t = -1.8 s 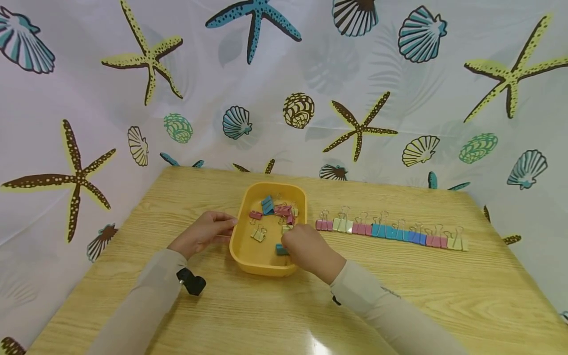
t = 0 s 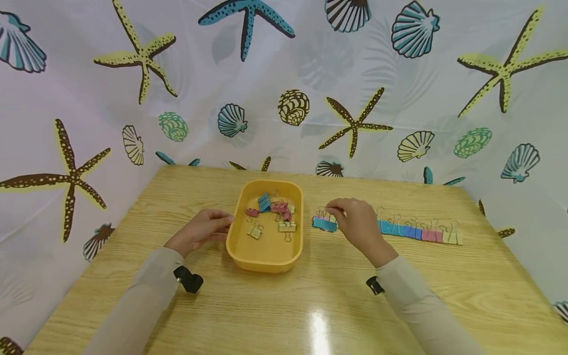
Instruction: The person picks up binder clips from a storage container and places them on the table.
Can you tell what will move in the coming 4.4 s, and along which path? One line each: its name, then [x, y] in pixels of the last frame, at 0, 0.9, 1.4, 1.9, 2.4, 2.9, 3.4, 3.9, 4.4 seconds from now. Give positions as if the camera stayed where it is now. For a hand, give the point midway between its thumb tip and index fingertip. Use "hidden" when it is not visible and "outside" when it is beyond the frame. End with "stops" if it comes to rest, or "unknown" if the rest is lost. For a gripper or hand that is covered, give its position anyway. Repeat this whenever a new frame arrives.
large blue binder clip: [324, 225] [323, 249] stops
right hand: [326, 207] [321, 227] [323, 226] [324, 223] [292, 211] [258, 208] [257, 225] [260, 220] [256, 213]

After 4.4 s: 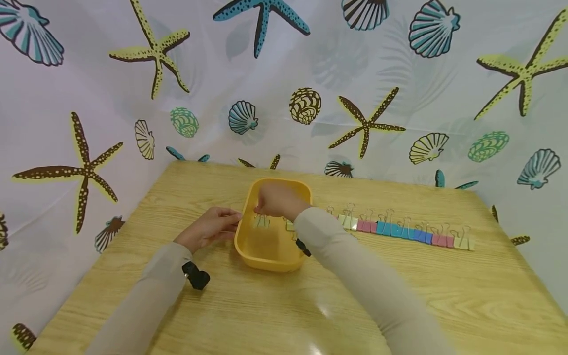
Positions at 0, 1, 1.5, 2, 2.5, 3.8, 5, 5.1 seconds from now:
small yellow binder clip: [262, 221] [348, 226] [351, 251] stops
right hand: [265, 211] [346, 216] [349, 237] [346, 237] [346, 235] [291, 223] [294, 217] [294, 218]

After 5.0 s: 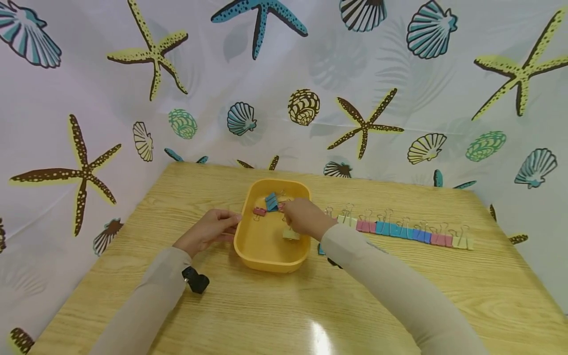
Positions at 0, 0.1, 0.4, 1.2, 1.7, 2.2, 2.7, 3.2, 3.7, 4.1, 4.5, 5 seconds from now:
large yellow binder clip: [291, 234] [290, 234] [286, 235] [348, 236] [371, 254] [366, 253] stops
right hand: [294, 218] [293, 219] [286, 222] [350, 223] [365, 235] [359, 235] [357, 235] [358, 235] [363, 231] [338, 215] [296, 200] [270, 198]

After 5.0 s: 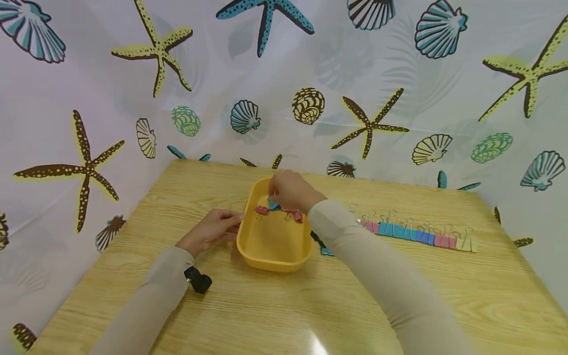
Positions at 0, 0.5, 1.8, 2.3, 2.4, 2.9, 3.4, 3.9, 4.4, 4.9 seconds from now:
large pink binder clip: hidden hidden hidden hidden hidden [279, 211] [276, 215] [293, 215] [345, 221] [390, 248]
right hand: [273, 197] [281, 208] [281, 202] [281, 202] [281, 201] [283, 202] [279, 205] [296, 203] [347, 209] [386, 228]

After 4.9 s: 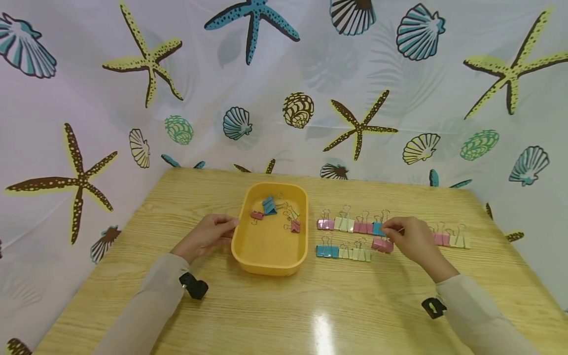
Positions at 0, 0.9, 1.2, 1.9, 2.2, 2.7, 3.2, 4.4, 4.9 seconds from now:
right hand: [377, 226] [374, 239] [375, 239] [379, 244] [380, 246] [377, 234] [308, 214] [294, 223] [292, 225]

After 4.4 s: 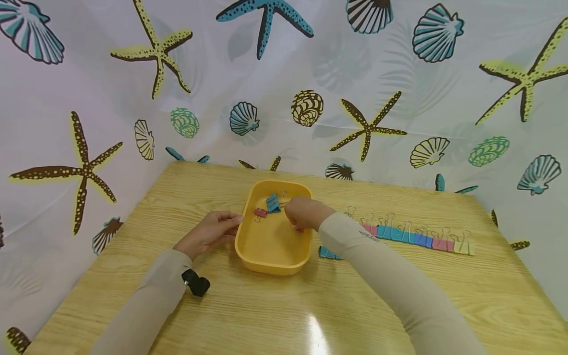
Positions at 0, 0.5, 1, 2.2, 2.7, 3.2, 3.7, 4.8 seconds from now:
small pink binder clip: hidden [297, 228] [290, 235] [369, 243] [406, 263] [402, 264] stops
right hand: [299, 222] [297, 224] [291, 232] [370, 239] [402, 252] [396, 251] [392, 250] [381, 235]

